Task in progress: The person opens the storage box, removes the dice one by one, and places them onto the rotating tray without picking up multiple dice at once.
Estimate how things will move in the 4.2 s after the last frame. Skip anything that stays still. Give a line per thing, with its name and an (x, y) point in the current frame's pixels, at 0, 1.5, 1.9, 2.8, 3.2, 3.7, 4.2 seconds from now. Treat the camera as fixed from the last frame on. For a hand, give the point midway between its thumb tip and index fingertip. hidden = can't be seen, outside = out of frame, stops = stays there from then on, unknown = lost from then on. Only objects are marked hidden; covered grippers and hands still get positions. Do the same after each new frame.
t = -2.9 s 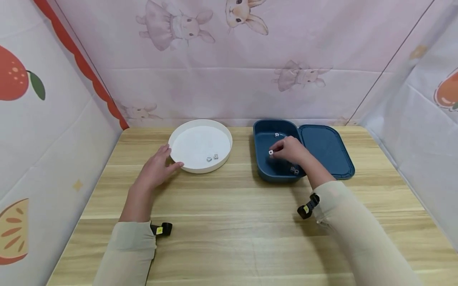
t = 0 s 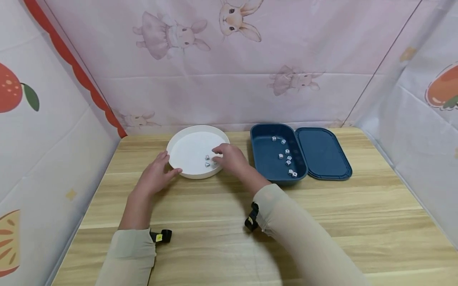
right hand: (210, 155) (274, 152) (276, 157) (277, 156) (277, 156) (278, 157) (270, 156)

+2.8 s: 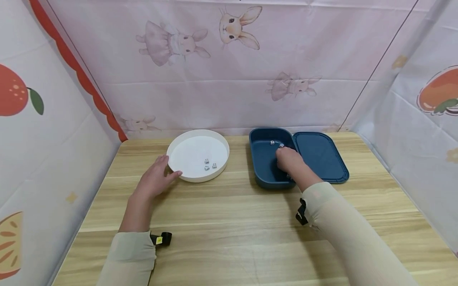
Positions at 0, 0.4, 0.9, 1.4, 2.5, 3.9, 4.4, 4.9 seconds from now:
small white die: hidden hidden hidden (272, 160) (262, 150) (209, 155) (198, 162) (200, 166)
right hand: (275, 160) (276, 160) (276, 160) (268, 159) (258, 152) (205, 156) (194, 163) (194, 165)

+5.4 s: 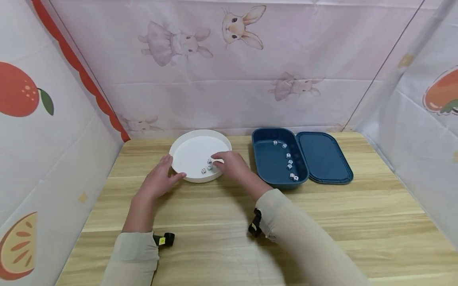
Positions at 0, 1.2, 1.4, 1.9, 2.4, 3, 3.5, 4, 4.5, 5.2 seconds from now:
small white die: (292, 176) hidden hidden hidden hidden hidden (274, 167) (262, 154) (238, 149) (208, 155)
right hand: (210, 161) (285, 171) (286, 171) (284, 173) (274, 173) (273, 173) (270, 167) (258, 155) (234, 150) (204, 155)

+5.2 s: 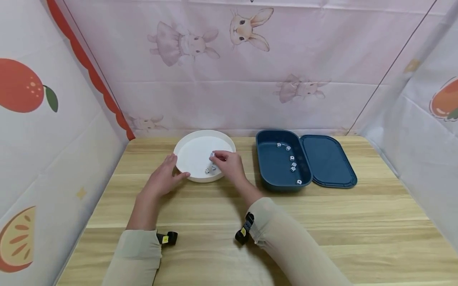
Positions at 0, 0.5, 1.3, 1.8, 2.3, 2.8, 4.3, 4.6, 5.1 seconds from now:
small white die: (213, 155) (209, 160) (207, 164) stops
right hand: (208, 155) (205, 158) (208, 158) (227, 153) (262, 156) (283, 169) (283, 173) (282, 172) (276, 167)

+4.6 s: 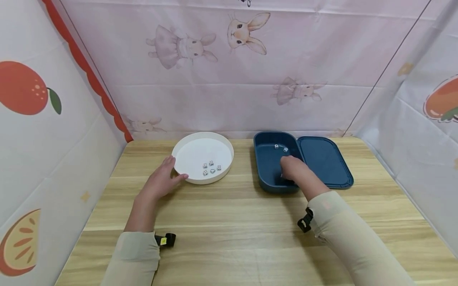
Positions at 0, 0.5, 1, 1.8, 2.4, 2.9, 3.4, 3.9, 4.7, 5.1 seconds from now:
small white die: hidden hidden hidden (273, 162) (254, 150) (225, 149) (212, 152) (203, 155) (203, 162) (203, 162)
right hand: (280, 173) (274, 168) (272, 169) (269, 165) (247, 151) (219, 150) (206, 154) (199, 156) (204, 155) (223, 147)

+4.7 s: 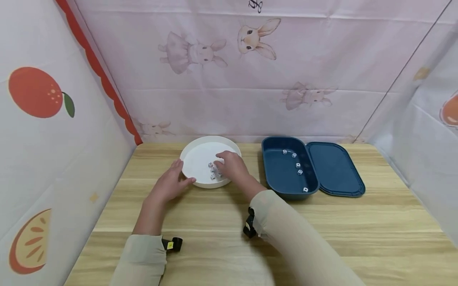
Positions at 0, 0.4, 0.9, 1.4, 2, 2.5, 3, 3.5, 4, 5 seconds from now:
small white die: (306, 189) (306, 189) hidden hidden hidden hidden hidden hidden hidden (241, 155)
right hand: (212, 159) (231, 151) (271, 154) (287, 180) (289, 180) (286, 181) (286, 183) (283, 181) (284, 181) (237, 156)

